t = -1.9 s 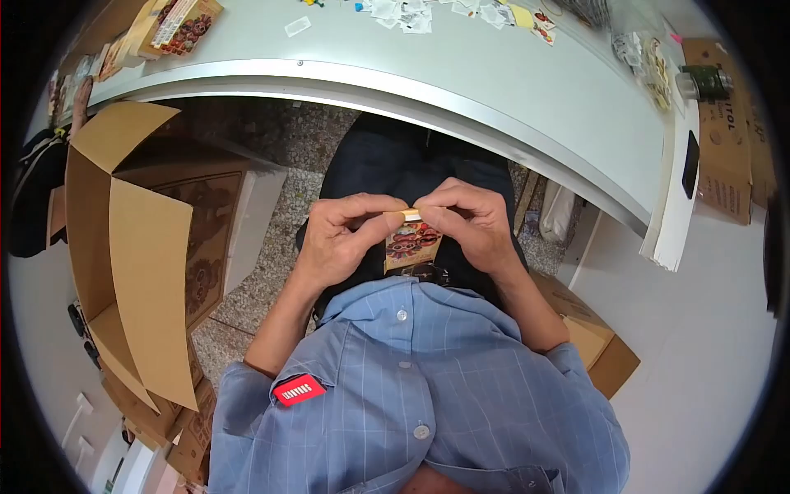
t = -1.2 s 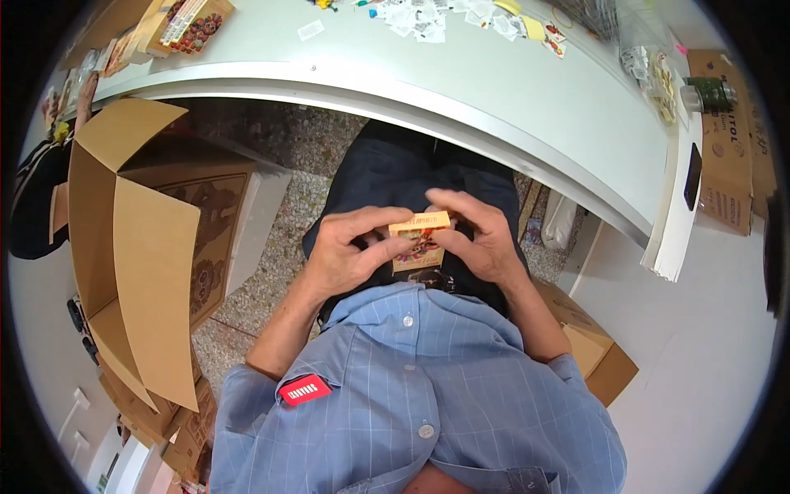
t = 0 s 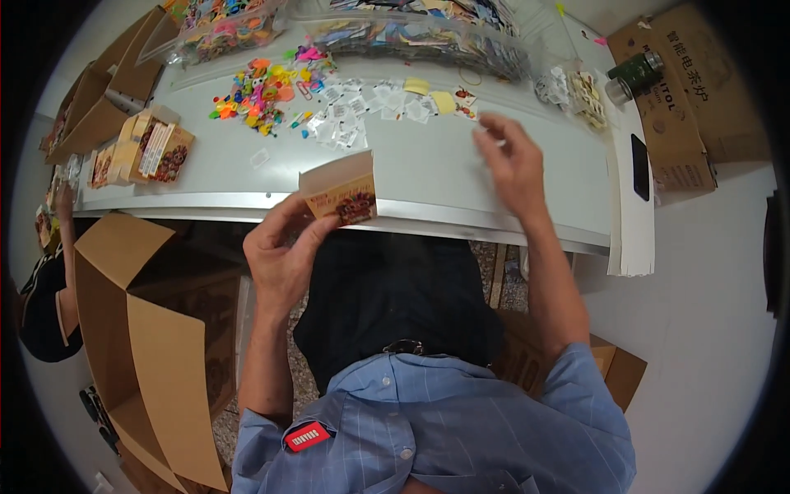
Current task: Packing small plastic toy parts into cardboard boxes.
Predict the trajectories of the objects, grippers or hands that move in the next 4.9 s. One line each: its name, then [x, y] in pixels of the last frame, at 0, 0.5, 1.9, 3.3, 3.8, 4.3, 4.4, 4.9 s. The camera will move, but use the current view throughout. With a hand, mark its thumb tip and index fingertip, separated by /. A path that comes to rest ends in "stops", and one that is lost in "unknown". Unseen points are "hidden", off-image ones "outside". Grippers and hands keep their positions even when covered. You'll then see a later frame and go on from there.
small yellow printed carton: [341, 191] [394, 175] [425, 182] [416, 165] [424, 164] [424, 166] [419, 161] [416, 160]
picture card: hidden hidden hidden hidden hidden [422, 19] [430, 13] [434, 99]
small cartoon sticker: [465, 111] [455, 126] hidden hidden hidden hidden hidden hidden
small white sachet: hidden hidden [431, 101] [423, 135] hidden hidden hidden hidden
left hand: [331, 223]/[317, 193] [379, 194]/[374, 170] [397, 202]/[396, 176] [402, 191]/[395, 164] [402, 191]/[396, 166] [403, 192]/[397, 164] [398, 189]/[391, 164] [398, 187]/[393, 159]
right hand: [478, 138]/[482, 116] [460, 110]/[467, 104] [442, 103]/[442, 94] [442, 143]/[440, 129] [456, 107]/[445, 88] [434, 29]/[426, 14] [441, 14]/[440, 11] [470, 90]/[469, 74]

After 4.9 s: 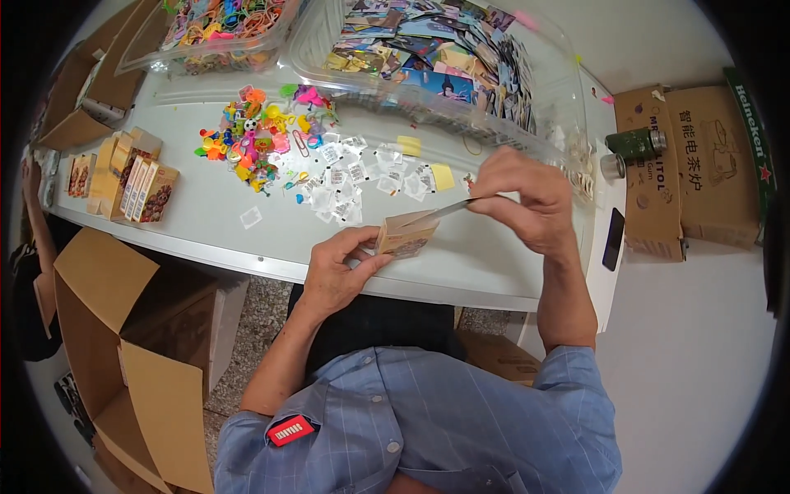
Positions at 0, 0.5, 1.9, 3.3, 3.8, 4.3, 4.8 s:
small yellow printed carton: [406, 235] [413, 238] [419, 237] [368, 227] [378, 229] [391, 238] hidden
picture card: [442, 211] [417, 232] hidden hidden hidden hidden hidden
dark picture card: hidden hidden hidden hidden hidden [512, 65] [544, 65]
left hand: [386, 259]/[384, 230] [389, 262]/[387, 234] [400, 264]/[400, 236] [363, 251]/[358, 233] [366, 253]/[361, 232] [377, 263]/[371, 240] unknown
right hand: [478, 205]/[482, 195] [449, 225]/[447, 198] [434, 251]/[428, 241] outside [454, 420]/[417, 405] [501, 63]/[509, 74] [553, 65]/[556, 61]

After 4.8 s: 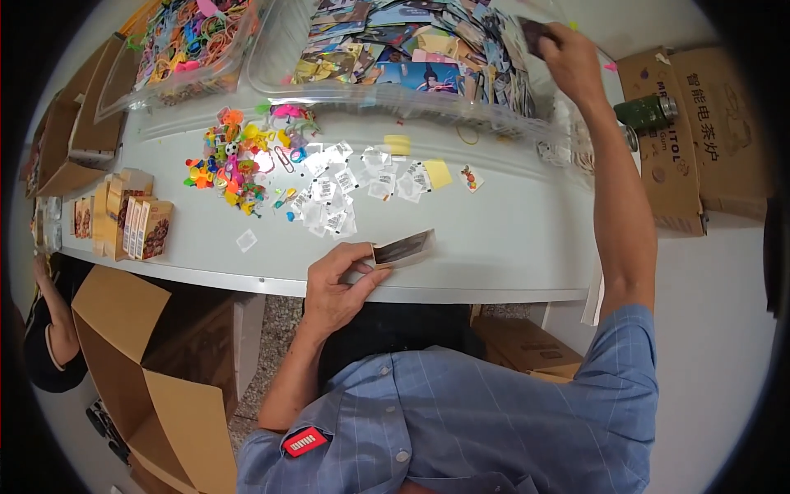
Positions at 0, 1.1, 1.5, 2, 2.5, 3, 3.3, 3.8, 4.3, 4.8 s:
small yellow printed carton: hidden [415, 258] [411, 272] [403, 271] [410, 258] [392, 275] [276, 288] [271, 253] [308, 245] [322, 244]
small cartoon sticker: [470, 178] [478, 179] [483, 188] [485, 189] [422, 260] hidden hidden hidden hidden hidden
small green plastic toy: hidden hidden hidden hidden hidden hidden hidden [284, 153] [298, 247] hidden
right hand: [544, 34]/[548, 30] [481, 181]/[479, 166] [494, 190]/[493, 185] [496, 190]/[497, 185] [440, 265]/[435, 247] [390, 196]/[385, 187] [258, 190]/[259, 173] [286, 168]/[287, 159] [316, 249]/[286, 237] [328, 267]/[311, 241]

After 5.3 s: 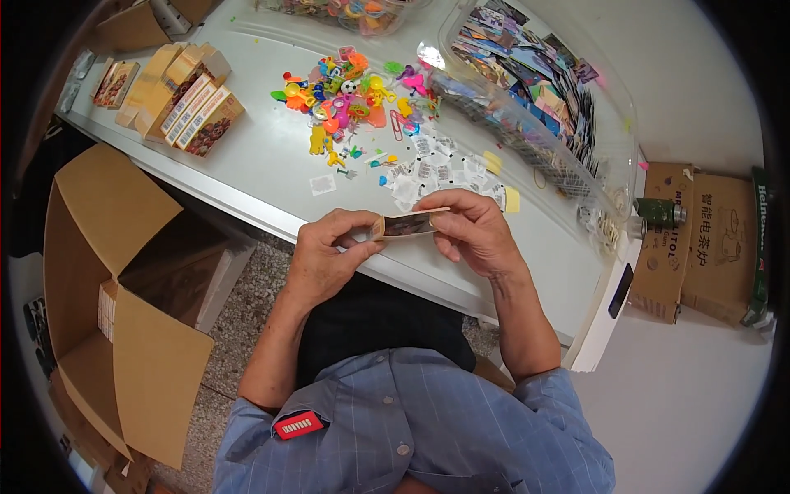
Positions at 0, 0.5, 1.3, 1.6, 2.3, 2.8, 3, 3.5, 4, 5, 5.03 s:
small yellow printed carton: [409, 225] [406, 222] [403, 215] [397, 218] [401, 246] [399, 246] [399, 249] [409, 238] [232, 120] [229, 127] [229, 127]
left hand: [377, 247]/[379, 218] [376, 209]/[388, 200] [381, 207]/[390, 192] [382, 218]/[386, 195] [391, 238]/[399, 220] [395, 222]/[402, 216] [395, 232]/[406, 223] [392, 252]/[385, 222] [236, 149]/[212, 128] [278, 163]/[269, 153] [279, 162]/[271, 153]
right hand: [438, 221]/[422, 205] [418, 224]/[409, 214] [433, 207]/[418, 191] [420, 228]/[414, 210] [420, 245]/[422, 227] [430, 237]/[424, 226] [427, 242]/[423, 227] [440, 235]/[438, 218] [407, 241]/[400, 232] [644, 254]/[649, 247] [639, 261]/[643, 255]

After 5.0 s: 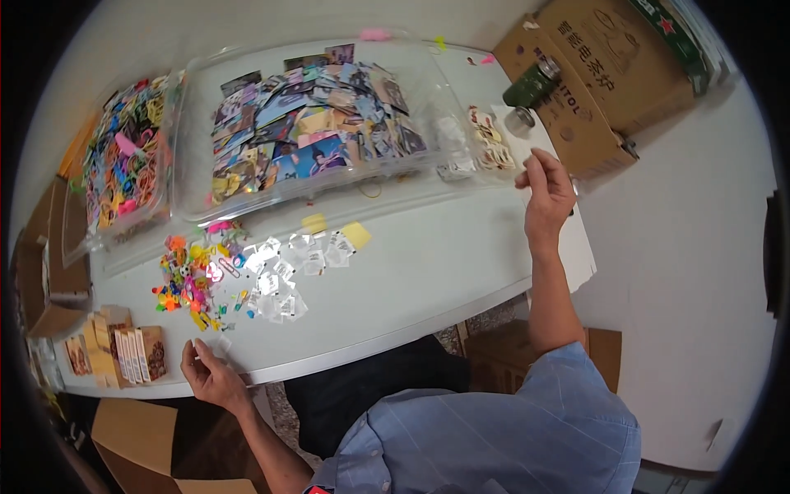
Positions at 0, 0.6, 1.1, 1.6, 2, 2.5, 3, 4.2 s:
stack of flat yellow cartons: [94, 346] [94, 346] [94, 346] [94, 346] [94, 346] [94, 346] [92, 346] [259, 493]
left hand: [196, 347]/[189, 342] [202, 327]/[202, 325] [196, 331]/[195, 331] [205, 323]/[207, 327] [180, 332]/[171, 332] [92, 328]/[80, 334] [97, 330]/[91, 330] [258, 485]/[246, 475]
right hand: [523, 164]/[523, 152] [488, 219]/[484, 214] [478, 213]/[473, 210] [478, 204]/[472, 200] [483, 204]/[477, 200] [486, 206]/[481, 203] [487, 206]/[486, 204] [241, 450]/[225, 438]

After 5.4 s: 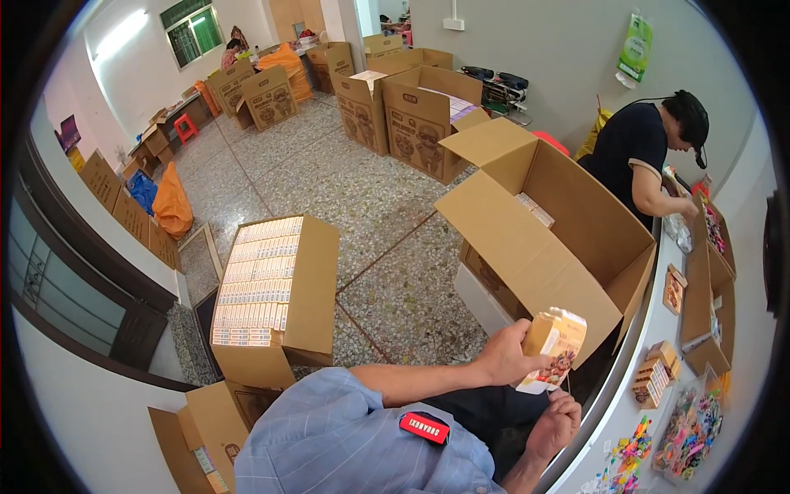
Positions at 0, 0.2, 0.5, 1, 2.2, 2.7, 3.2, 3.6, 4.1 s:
stack of flat yellow cartons: [552, 350] [546, 342] [501, 388] [505, 429] [533, 458] outside outside outside outside
thin rubber band: [567, 384] [545, 397] hidden hidden outside stops
left hand: [546, 359]/[535, 338] [546, 334]/[541, 332] [510, 382]/[516, 379] [496, 424]/[513, 433] [520, 437]/[529, 437] outside outside outside [536, 493]/outside
right hand: [558, 412]/[559, 408] [553, 425]/[554, 418] [581, 406]/[573, 413] [628, 477]/[639, 466] outside outside outside outside outside

